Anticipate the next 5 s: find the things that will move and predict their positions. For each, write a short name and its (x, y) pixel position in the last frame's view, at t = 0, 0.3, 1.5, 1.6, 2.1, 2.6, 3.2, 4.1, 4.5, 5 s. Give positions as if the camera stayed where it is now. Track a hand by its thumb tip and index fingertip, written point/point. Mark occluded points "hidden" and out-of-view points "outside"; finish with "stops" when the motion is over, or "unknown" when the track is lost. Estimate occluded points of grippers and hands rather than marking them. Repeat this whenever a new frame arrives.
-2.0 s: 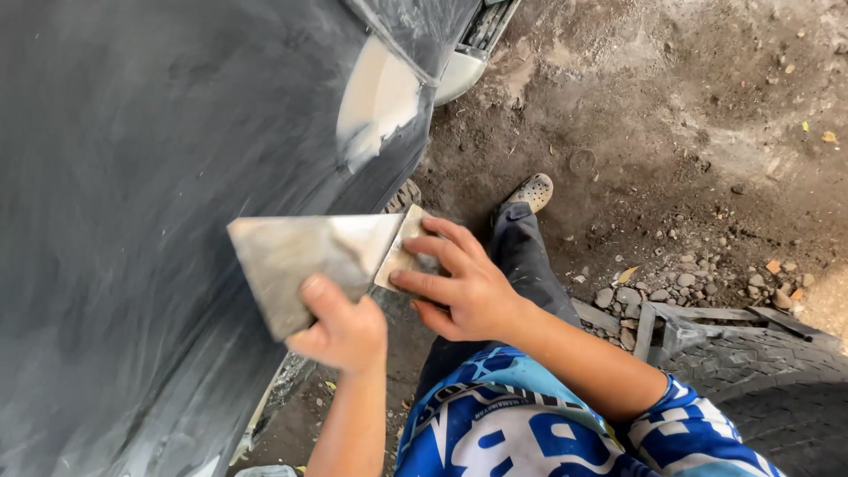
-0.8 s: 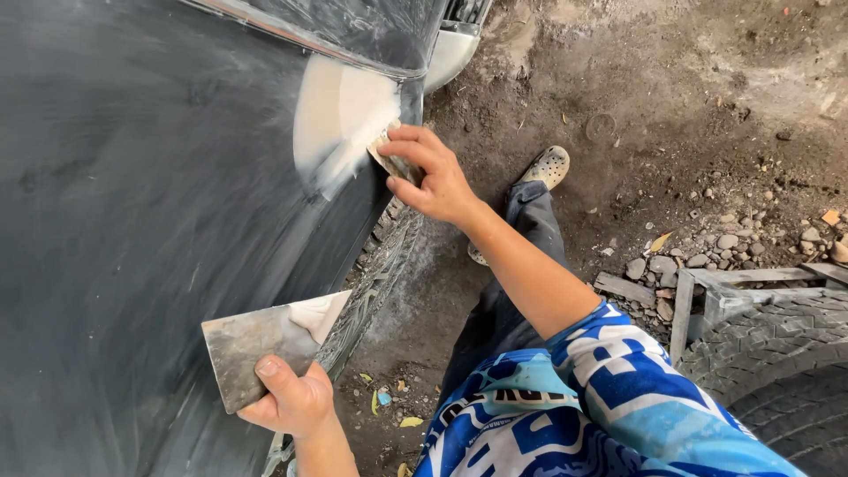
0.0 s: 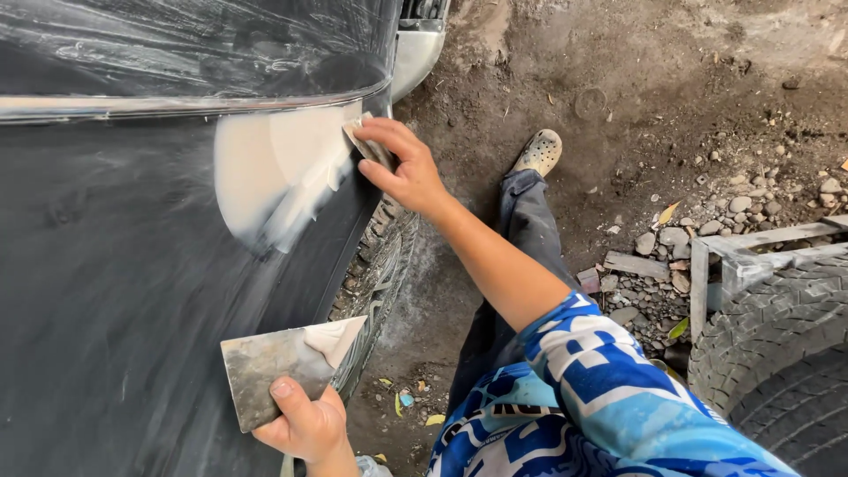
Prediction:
large metal putty plate: (285, 366) (293, 361) (311, 354) (312, 356) (317, 352) (316, 352) (317, 360) (321, 413) outside outside
small metal putty spreader: (368, 143) (359, 131) (381, 162) (371, 159) (377, 131) (371, 156) (361, 190) outside outside outside
left hand: (282, 379)/(266, 359) (288, 374)/(272, 353) (306, 367)/(290, 345) (307, 367)/(290, 345) (310, 366)/(298, 345) (308, 364)/(299, 342) (308, 373)/(299, 349) (300, 426)/(285, 396) outside outside
right hand: (365, 162)/(362, 130) (354, 157)/(352, 122) (386, 191)/(373, 160) (375, 191)/(366, 158) (374, 161)/(368, 126) (372, 183)/(361, 148) (367, 216)/(351, 183) outside outside outside

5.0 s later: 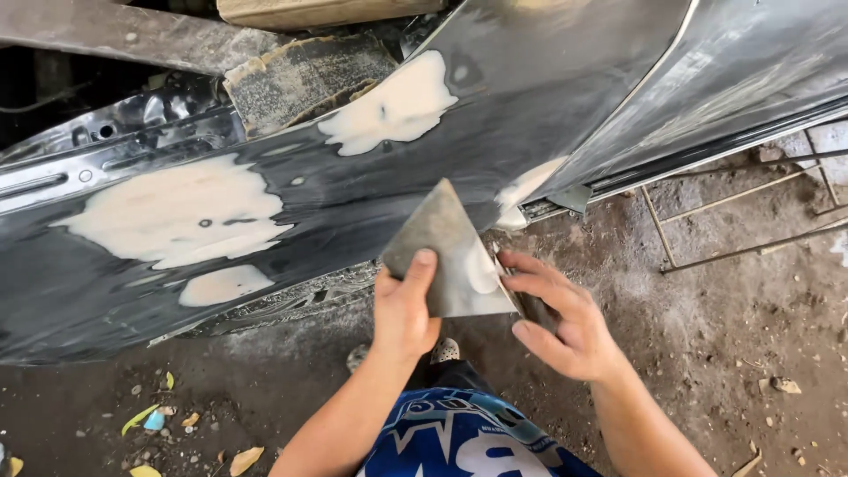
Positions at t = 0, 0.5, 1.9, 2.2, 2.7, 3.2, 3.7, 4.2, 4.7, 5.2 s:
large metal putty plate: (447, 261) (310, 211) (184, 187) (192, 190) (209, 196) (162, 202) (129, 200) (118, 208) (117, 211) (268, 225)
small metal putty spreader: (519, 289) (418, 263) (470, 150) (457, 158) (440, 182) (361, 181) (339, 163) (357, 207) (341, 172) (338, 264)
left hand: (431, 253)/(433, 238) (302, 228)/(313, 216) (163, 194)/(157, 168) (172, 198)/(168, 176) (186, 210)/(178, 191) (147, 217)/(133, 190) (111, 213)/(99, 188) (102, 226)/(91, 202) (98, 230)/(90, 202) (244, 225)/(254, 203)
right hand: (523, 327)/(512, 284) (426, 307)/(410, 270) (464, 205)/(441, 152) (452, 207)/(433, 157) (433, 228)/(413, 180) (366, 237)/(326, 186) (346, 222)/(304, 165) (358, 260)/(323, 204) (347, 232)/(303, 180) (350, 309)/(327, 263)

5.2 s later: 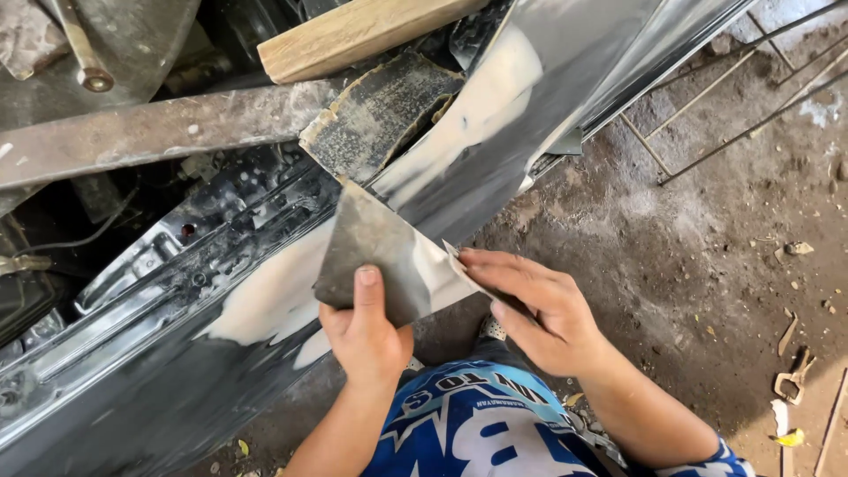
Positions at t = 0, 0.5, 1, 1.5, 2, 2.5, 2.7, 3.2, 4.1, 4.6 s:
large metal putty plate: (384, 262) (316, 271) (288, 295) (293, 299) (302, 296) (357, 279) (369, 286) (243, 350) (352, 314) (358, 331)
small metal putty spreader: (477, 276) (462, 252) (478, 179) (473, 174) (480, 207) (514, 271) (457, 294) (434, 202) (472, 321) (421, 388)
left hand: (366, 270)/(361, 247) (325, 288)/(301, 264) (290, 311)/(258, 282) (293, 314)/(257, 284) (305, 312)/(297, 290) (345, 303)/(341, 280) (361, 311)/(351, 295) (247, 377)/(215, 356) (336, 330)/(341, 299) (352, 362)/(352, 337)
right hand: (499, 314)/(475, 278) (473, 293)/(449, 269) (476, 218)/(461, 185) (471, 219)/(457, 183) (480, 265)/(464, 226) (501, 314)/(486, 286) (478, 331)/(453, 316) (459, 256)/(415, 217) (475, 363)/(459, 324) (413, 443)/(404, 409)

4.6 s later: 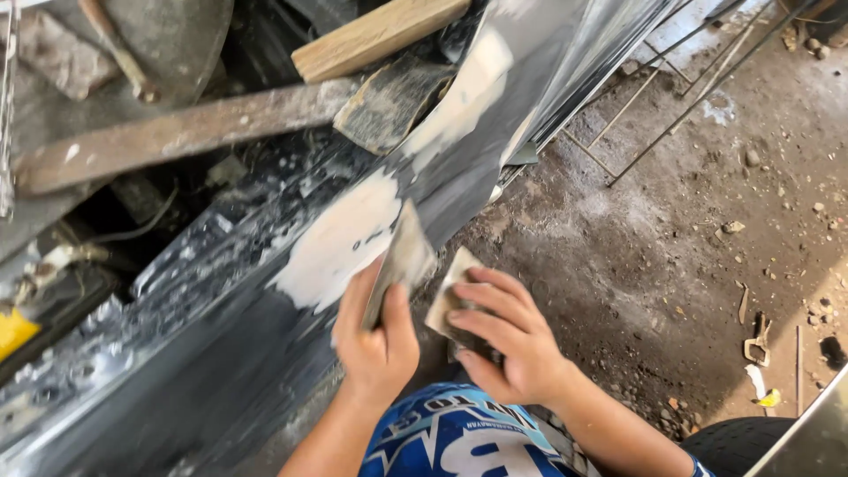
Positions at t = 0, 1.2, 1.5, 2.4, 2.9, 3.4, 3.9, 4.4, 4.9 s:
large metal putty plate: (401, 262) (54, 390) (61, 389) (64, 391) (79, 390) (258, 360) (262, 342) (82, 360) (79, 368)
small metal putty spreader: (461, 302) (377, 230) (358, 220) (386, 232) (341, 240) (341, 367) (329, 340) (408, 184) (408, 201)
left hand: (401, 288)/(396, 269) (47, 420)/outside (59, 419)/outside (61, 424)/outside (74, 418)/(14, 403) (230, 373)/(228, 349) (245, 367)/(253, 357) (73, 394)/(21, 374) (85, 375)/(16, 376)
right hand: (461, 353)/(452, 319) (371, 281)/(358, 249) (348, 268)/(334, 235) (377, 273)/(365, 245) (332, 293)/(314, 262) (363, 417)/(337, 384) (332, 396)/(312, 368) (402, 231)/(392, 196) (395, 241)/(388, 214)

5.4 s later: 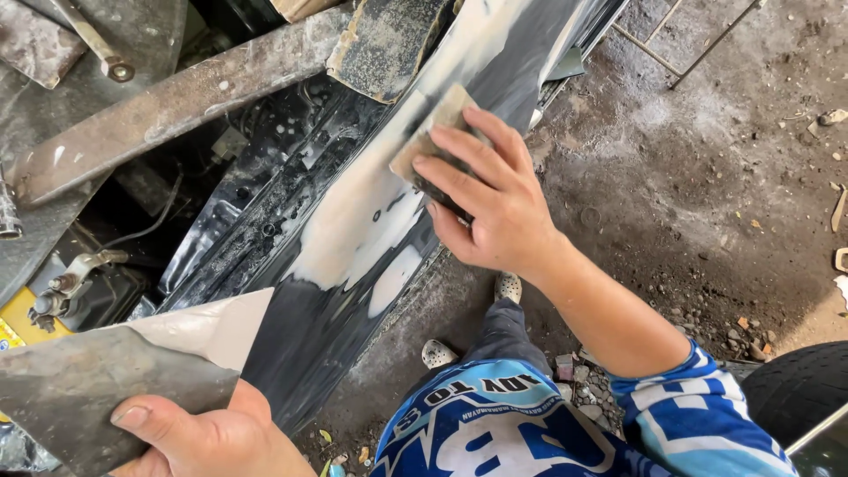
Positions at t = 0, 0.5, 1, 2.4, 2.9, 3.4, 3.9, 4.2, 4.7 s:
large metal putty plate: (119, 380) (139, 379) (360, 319) (59, 442) (50, 434) (55, 436) (61, 441) (64, 440) (319, 332)
small metal putty spreader: (439, 148) (441, 177) (449, 320) (397, 228) (402, 228) (404, 243) (407, 205) (413, 230) (433, 311)
left hand: (135, 410)/(74, 413) (209, 372)/(161, 372) (335, 331)/(327, 306) (88, 436)/(12, 455) outside/(10, 462) (110, 400)/outside (126, 411)/outside (128, 407)/outside (302, 350)/(292, 323)
right hand: (440, 206)/(424, 166) (432, 222)/(422, 191) (473, 366)/(440, 336) (409, 259)/(377, 245) (422, 274)/(387, 251) (425, 282)/(384, 260) (422, 241)/(389, 222) (433, 273)/(396, 246) (462, 349)/(424, 330)

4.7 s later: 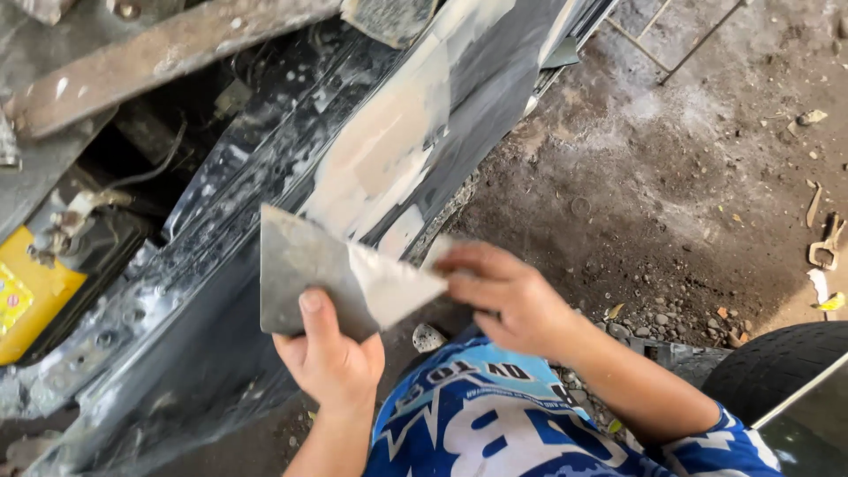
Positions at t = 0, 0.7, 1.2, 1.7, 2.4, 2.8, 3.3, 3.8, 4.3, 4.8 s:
large metal putty plate: (334, 278) (168, 296) (181, 293) (196, 303) (323, 269) (40, 350) (39, 350) (33, 348) (47, 345) (54, 339)
small metal putty spreader: (448, 262) (450, 155) (460, 180) (453, 177) (437, 249) (351, 257) (355, 242) (371, 266) (340, 221) (333, 216)
left hand: (317, 294)/(306, 269) (177, 330)/(119, 321) (193, 320)/(122, 309) (200, 325)/(140, 316) (309, 288)/(311, 267) (24, 389)/outside (10, 387)/outside (7, 389)/outside (25, 381)/outside (22, 379)/outside
right hand: (474, 302)/(439, 279) (466, 200)/(440, 158) (488, 227)/(446, 178) (480, 224)/(439, 180) (450, 297)/(414, 272) (378, 284)/(328, 262) (365, 274)/(325, 254) (403, 306)/(348, 270) (372, 268)/(310, 234) (364, 261)/(300, 233)

